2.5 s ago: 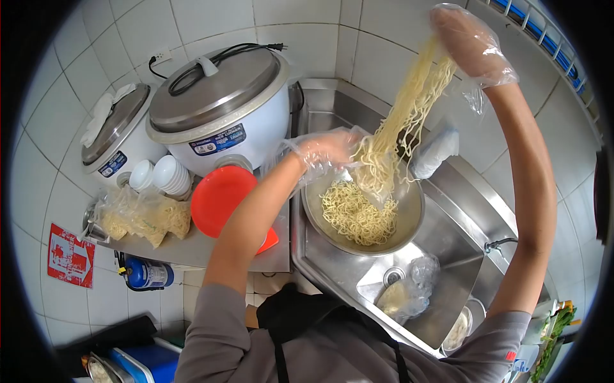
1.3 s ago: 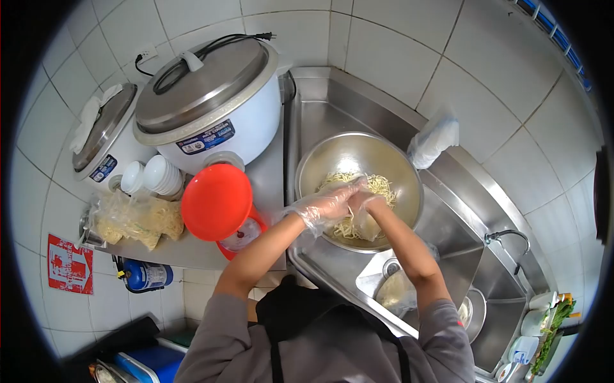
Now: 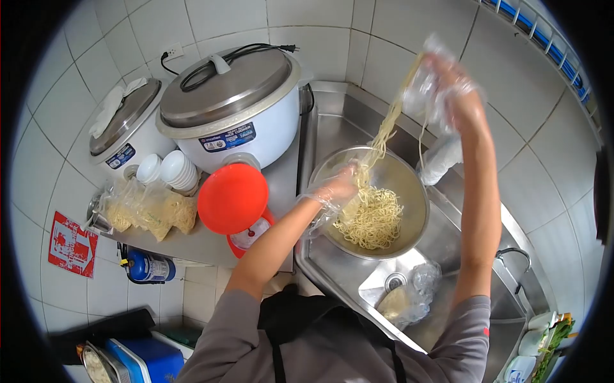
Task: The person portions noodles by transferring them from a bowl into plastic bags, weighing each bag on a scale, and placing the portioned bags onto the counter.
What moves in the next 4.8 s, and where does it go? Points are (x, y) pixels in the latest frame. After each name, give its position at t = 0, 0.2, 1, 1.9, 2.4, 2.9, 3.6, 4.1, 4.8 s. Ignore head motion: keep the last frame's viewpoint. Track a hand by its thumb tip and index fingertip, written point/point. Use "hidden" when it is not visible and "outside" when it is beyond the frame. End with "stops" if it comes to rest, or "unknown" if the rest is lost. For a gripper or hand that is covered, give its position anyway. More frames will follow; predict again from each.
clear plastic bag of noodles: (352, 201) (357, 206) (344, 202) (353, 189) (353, 189) (358, 198) (368, 200) (353, 199) (351, 202)
left hand: (352, 189)/(353, 157) (352, 199)/(352, 166) (339, 200)/(332, 171) (372, 219)/(369, 196) (390, 258)/(390, 254) (352, 191)/(354, 180) (363, 206)/(370, 185) (336, 201)/(342, 189) (350, 186)/(349, 163)
right hand: (434, 53)/(425, 59) outside/(462, 1) (543, 79)/(544, 80) (410, 193)/(394, 182) (405, 190)/(390, 175) (363, 215)/(366, 211) (398, 195)/(402, 188) (356, 214)/(365, 214) (349, 215)/(361, 198)

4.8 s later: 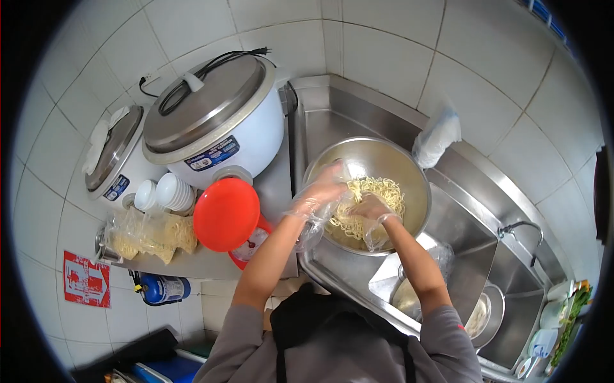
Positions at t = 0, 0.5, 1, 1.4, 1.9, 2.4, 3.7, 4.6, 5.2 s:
clear plastic bag of noodles: (343, 203) (246, 186) (200, 228) (191, 238) (208, 224) (229, 206) (348, 182) (338, 183) (337, 183)
left hand: (342, 184)/(339, 160) (226, 159)/(220, 123) (177, 210)/(171, 182) (180, 215)/(180, 193) (189, 213)/(185, 191) (227, 161)/(225, 124) (339, 169)/(335, 136) (337, 163)/(336, 135) (337, 181)/(332, 152)
right hand: (348, 212)/(358, 192) (279, 133)/(283, 128) (210, 178)/(210, 165) (249, 187)/(238, 175) (274, 166)/(275, 157) (231, 105)/(241, 88) (358, 213)/(362, 204) (403, 6)/(405, 18) (352, 195)/(357, 173)

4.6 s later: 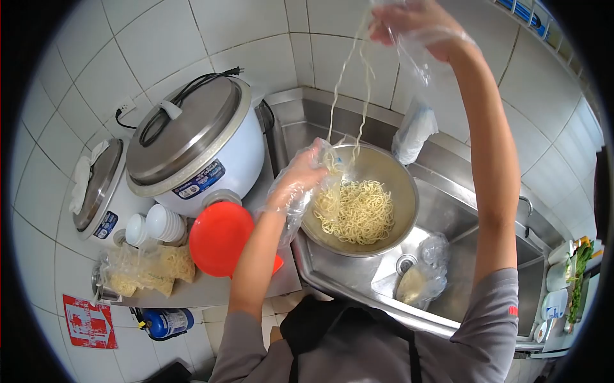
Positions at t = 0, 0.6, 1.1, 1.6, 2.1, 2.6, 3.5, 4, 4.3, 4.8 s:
clear plastic bag of noodles: (329, 191) (333, 193) (335, 198) (332, 195) (335, 202) (337, 203) (332, 202) (335, 204) (331, 201) (321, 199)
left hand: (323, 173)/(318, 145) (325, 190)/(316, 163) (325, 196)/(318, 168) (320, 198)/(318, 172) (319, 199)/(319, 175) (323, 198)/(321, 174) (317, 198)/(319, 175) (318, 199)/(316, 174) (317, 202)/(313, 178) (292, 187)/(290, 162)
right hand: (372, 15)/(375, 25) (341, 202)/(343, 179) (341, 123)/(339, 119) (341, 193)/(343, 173) (355, 155)/(354, 154) (328, 99)/(324, 96) (364, 160)/(367, 162) (333, 33)/(336, 38) (329, 171)/(326, 160) (328, 153)/(333, 149)

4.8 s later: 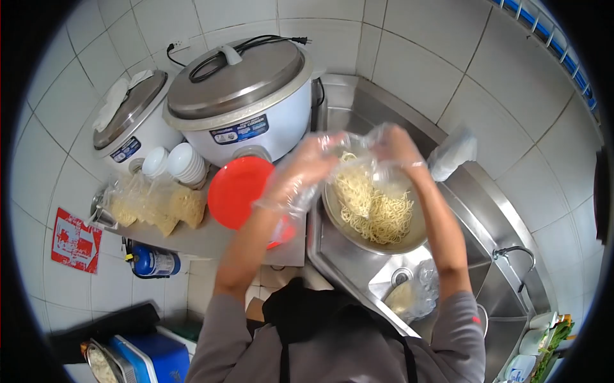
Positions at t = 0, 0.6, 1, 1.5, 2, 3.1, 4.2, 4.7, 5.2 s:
clear plastic bag of noodles: (354, 184) (236, 179) (235, 182) (233, 179) (235, 181) (132, 239) (122, 200) (132, 207) (132, 207)
left hand: (339, 161)/(342, 138) (190, 163)/(200, 131) (188, 172)/(196, 141) (193, 143)/(179, 120) (349, 241)/(351, 231) (94, 218)/(95, 216) (145, 212)/(126, 211) (128, 219)/(107, 218) (100, 239)/(90, 220)
right hand: (375, 143)/(380, 141) (245, 119)/(251, 120) (262, 136)/(270, 102) (318, 128)/(337, 76) (341, 156)/(357, 132) (387, 197)/(380, 185) (362, 193)/(360, 188) (406, 196)/(432, 181) (475, 148)/(476, 150)

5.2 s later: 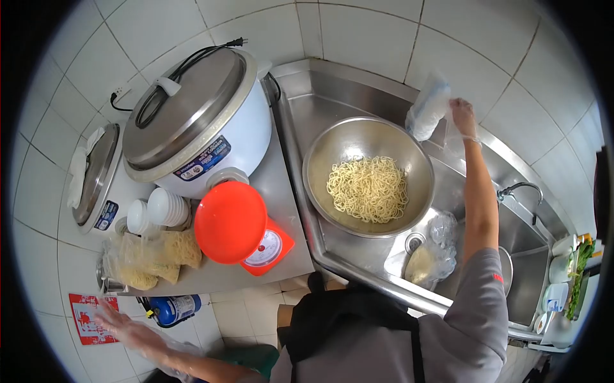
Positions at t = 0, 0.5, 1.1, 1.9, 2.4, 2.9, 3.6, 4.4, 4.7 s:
clear plastic bag of noodles: hidden hidden (401, 116) (345, 184) (333, 163) (361, 150) (363, 182) (344, 185) (350, 179)
bunch of yellow noodles: (367, 190) (367, 190) (367, 190) (367, 190) (365, 190) (382, 195) (375, 199) (357, 188) (359, 186)
left hand: (114, 324)/(98, 307) (368, 261)/(329, 191) (382, 167)/(382, 140) (328, 179)/(328, 183) (323, 174)/(319, 155) (364, 178)/(377, 155) (370, 194)/(359, 163) (326, 172)/(318, 148) (334, 169)/(326, 150)
right hand: (452, 98)/(453, 99) (441, 89)/(448, 87) (437, 86)/(420, 83) (367, 181)/(369, 164) (385, 188)/(381, 181) (386, 186)/(380, 177) (365, 178)/(369, 175) (373, 171)/(372, 167) (351, 135)/(351, 132)

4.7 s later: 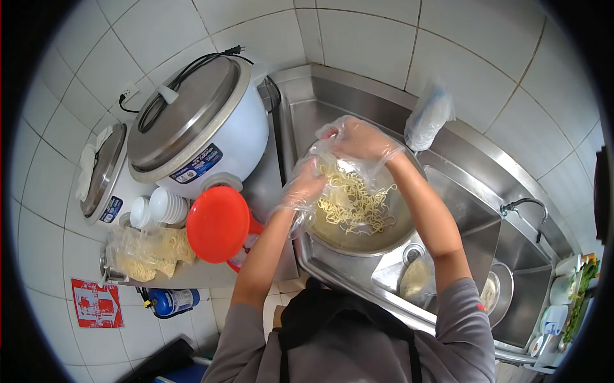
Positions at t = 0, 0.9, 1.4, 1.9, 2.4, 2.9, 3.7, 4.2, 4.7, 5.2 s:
clear plastic bag of noodles: (335, 190) (339, 192) (334, 186) (337, 194) (337, 197) (333, 196) (336, 192) (337, 197) (336, 199) (262, 201)
bunch of yellow noodles: (347, 196) (341, 199) (322, 180) (315, 199) (306, 207) (298, 210) (302, 222) (304, 233) (304, 239) (168, 332)
left hand: (322, 179)/(316, 158) (329, 174)/(325, 150) (333, 181)/(336, 162) (326, 187)/(322, 160) (331, 182)/(324, 154) (330, 186)/(323, 156) (315, 182)/(320, 170) (311, 182)/(311, 178) (314, 199)/(314, 192) (204, 185)/(213, 173)
right hand: (332, 145)/(335, 142) (389, 171)/(388, 167) (331, 176)/(330, 167) (352, 193)/(344, 164) (349, 122)/(334, 110) (352, 195)/(349, 174) (350, 159)/(360, 156) (351, 155)/(360, 154) (352, 158)/(358, 158) (279, 123)/(284, 123)

